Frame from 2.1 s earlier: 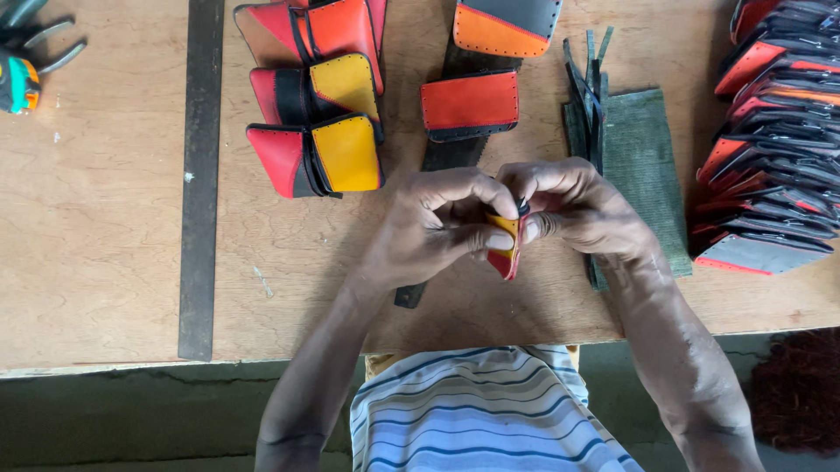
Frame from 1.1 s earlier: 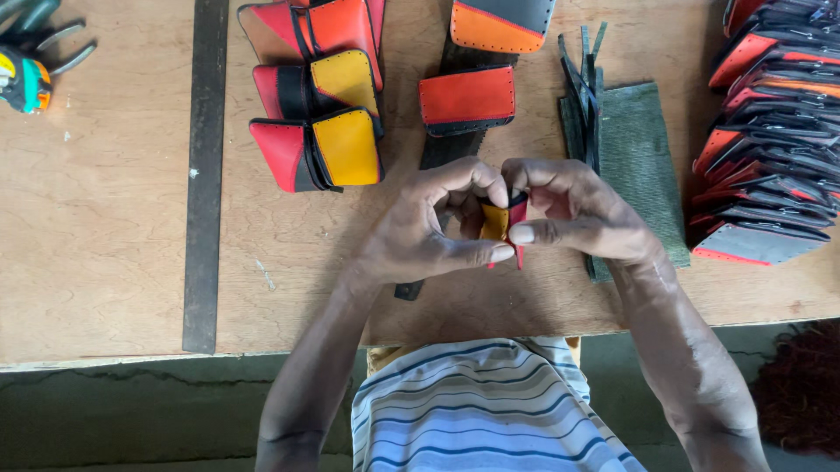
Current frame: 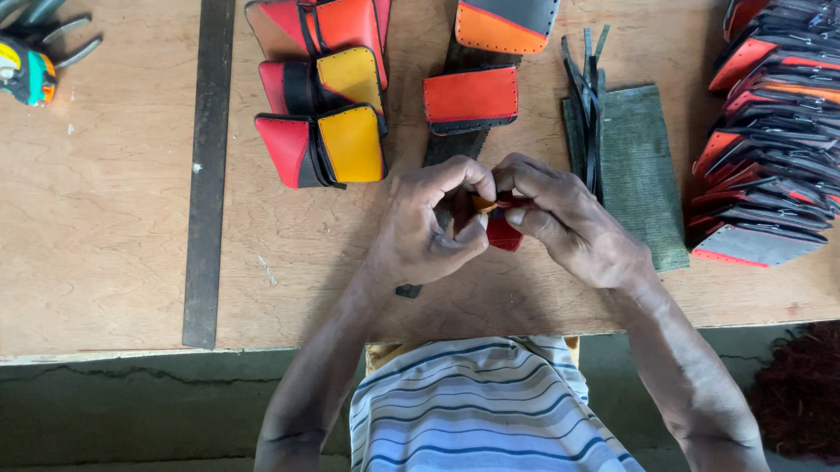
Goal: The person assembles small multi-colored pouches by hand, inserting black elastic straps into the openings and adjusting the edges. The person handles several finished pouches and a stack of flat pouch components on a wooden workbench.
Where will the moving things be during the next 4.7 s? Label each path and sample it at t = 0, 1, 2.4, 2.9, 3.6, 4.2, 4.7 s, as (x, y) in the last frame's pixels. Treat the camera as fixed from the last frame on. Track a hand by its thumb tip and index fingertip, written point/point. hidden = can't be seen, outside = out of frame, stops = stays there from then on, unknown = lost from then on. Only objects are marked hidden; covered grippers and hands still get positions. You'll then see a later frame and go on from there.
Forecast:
left hand: (479, 219)/(481, 199) (489, 219)/(495, 208) (493, 214)/(465, 199) (494, 219)/(455, 211) (494, 240)/(485, 207) (490, 223)/(477, 196) (490, 231)/(481, 196)
right hand: (514, 218)/(497, 200) (515, 224)/(507, 212) (506, 225)/(503, 212) (502, 225)/(510, 215) (516, 240)/(500, 222) (513, 223)/(507, 212) (521, 236)/(499, 206)

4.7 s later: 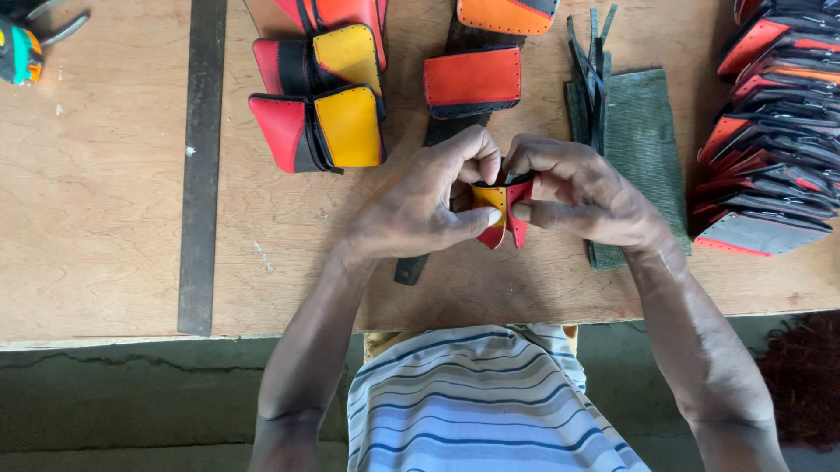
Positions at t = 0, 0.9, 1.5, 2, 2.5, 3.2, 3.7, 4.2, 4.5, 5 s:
red, yellow and black leather pouch: (500, 207) (498, 199) (500, 211) (496, 206) (496, 198) (502, 213) (498, 220) (509, 159) (524, 147) (509, 182)
left hand: (494, 216)/(486, 180) (489, 206)/(478, 169) (489, 236)/(487, 177) (487, 225)/(479, 172) (494, 213)/(479, 165) (508, 231)/(508, 198) (514, 229)/(505, 163) (474, 168)/(481, 137) (493, 177)/(495, 152) (500, 179)/(491, 144)
right hand: (524, 222)/(503, 191) (512, 215)/(504, 190) (513, 241)/(486, 188) (510, 228)/(500, 204) (497, 218)/(495, 187) (498, 189)/(504, 176) (488, 199)/(499, 184) (555, 185)/(559, 165) (522, 176)/(521, 155) (523, 206)/(510, 185)

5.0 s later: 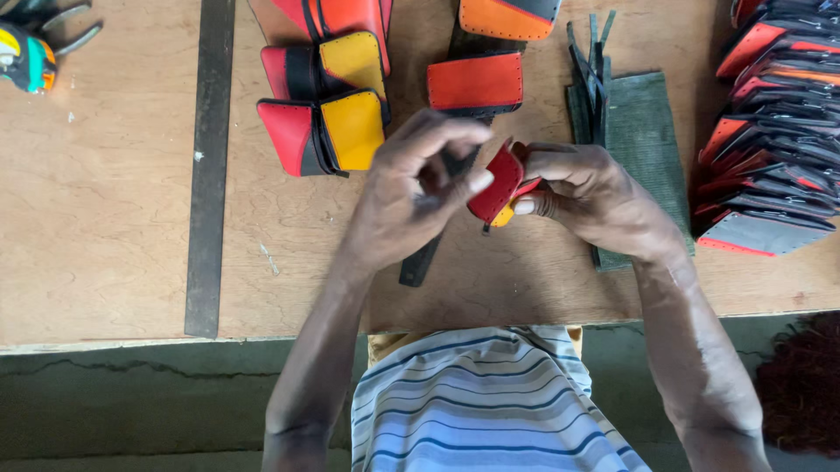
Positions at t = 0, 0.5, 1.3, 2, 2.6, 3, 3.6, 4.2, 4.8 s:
red, yellow and black leather pouch: (501, 185) (496, 192) (497, 190) (495, 193) (493, 200) (494, 193) (493, 202) (502, 187) (487, 218)
left hand: (492, 182)/(482, 148) (494, 201)/(487, 184) (495, 199)/(491, 189) (492, 208)/(489, 200) (490, 218)/(491, 210) (489, 213)/(486, 206) (490, 206)/(486, 194) (482, 228)/(509, 217) (486, 209)/(487, 201)
right hand: (516, 208)/(502, 187) (509, 198)/(510, 177) (508, 197)/(516, 189) (507, 218)/(513, 202) (501, 218)/(505, 206) (493, 211)/(502, 202) (506, 196)/(502, 167) (528, 165)/(512, 157) (505, 208)/(498, 201)

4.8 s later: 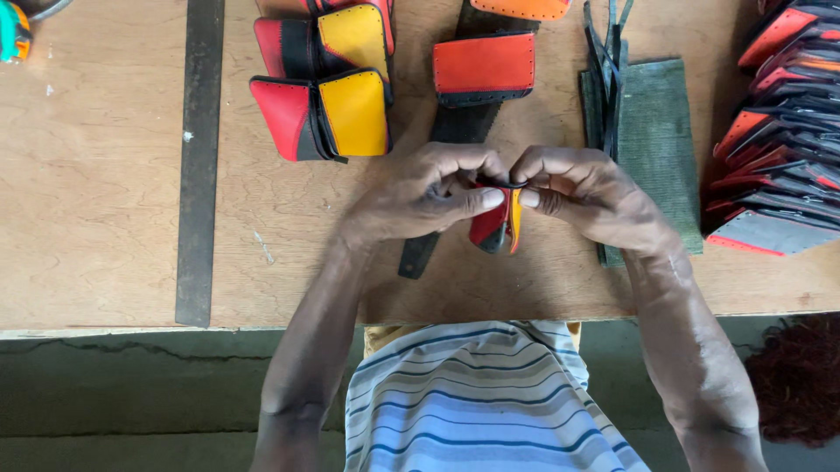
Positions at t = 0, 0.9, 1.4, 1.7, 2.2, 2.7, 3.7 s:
left hand: (498, 200)/(499, 192) (500, 197)/(495, 194) (492, 207)/(496, 165) (490, 213)/(498, 168) (495, 204)/(495, 168) (492, 199)/(484, 169) (490, 210)/(484, 170)
right hand: (518, 199)/(511, 192) (507, 190)/(512, 187) (511, 212)/(499, 195) (506, 215)/(495, 193) (499, 205)/(494, 190) (495, 205)/(487, 182) (498, 218)/(482, 183)

